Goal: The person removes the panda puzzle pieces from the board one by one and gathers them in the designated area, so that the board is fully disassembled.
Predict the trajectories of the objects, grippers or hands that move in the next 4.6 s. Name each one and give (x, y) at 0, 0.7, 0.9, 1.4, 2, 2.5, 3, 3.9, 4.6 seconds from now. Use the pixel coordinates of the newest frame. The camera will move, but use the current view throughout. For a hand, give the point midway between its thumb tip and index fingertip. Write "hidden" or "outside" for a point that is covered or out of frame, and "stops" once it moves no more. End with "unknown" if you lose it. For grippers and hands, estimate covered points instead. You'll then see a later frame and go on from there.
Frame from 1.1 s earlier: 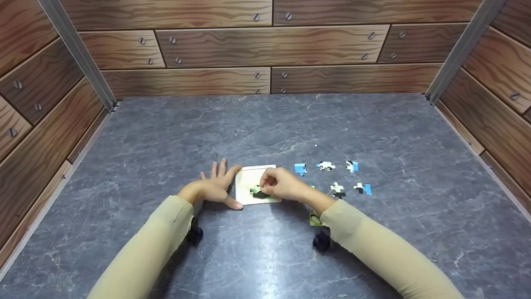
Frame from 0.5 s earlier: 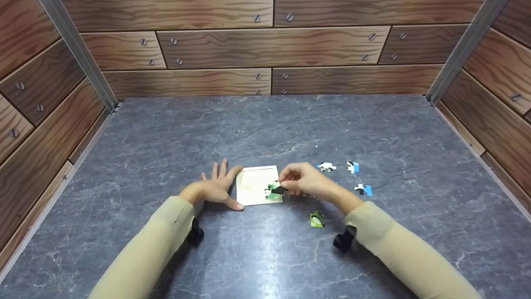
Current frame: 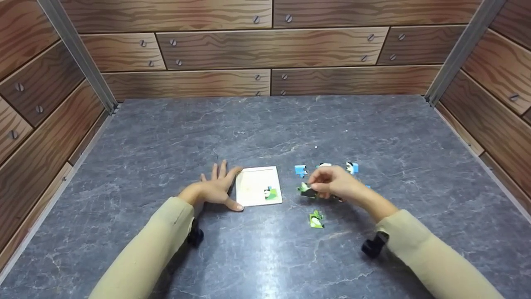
black and green panda puzzle piece: (307, 190) (339, 203) (343, 210) (343, 213) stops
right hand: (316, 190) (349, 205) (352, 209) (353, 213) (349, 207) (339, 200) (323, 193) (289, 189) (277, 192)

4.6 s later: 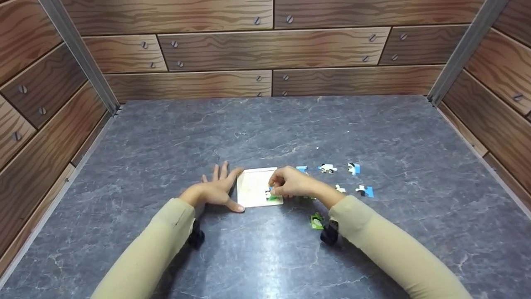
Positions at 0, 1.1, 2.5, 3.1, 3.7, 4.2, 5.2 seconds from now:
green and white corner puzzle piece: (271, 194) (272, 195) (282, 192) (300, 192) (320, 197) (341, 201) (373, 214)
right hand: (278, 193) (278, 193) (290, 187) (307, 187) (328, 192) (348, 196) (375, 207)

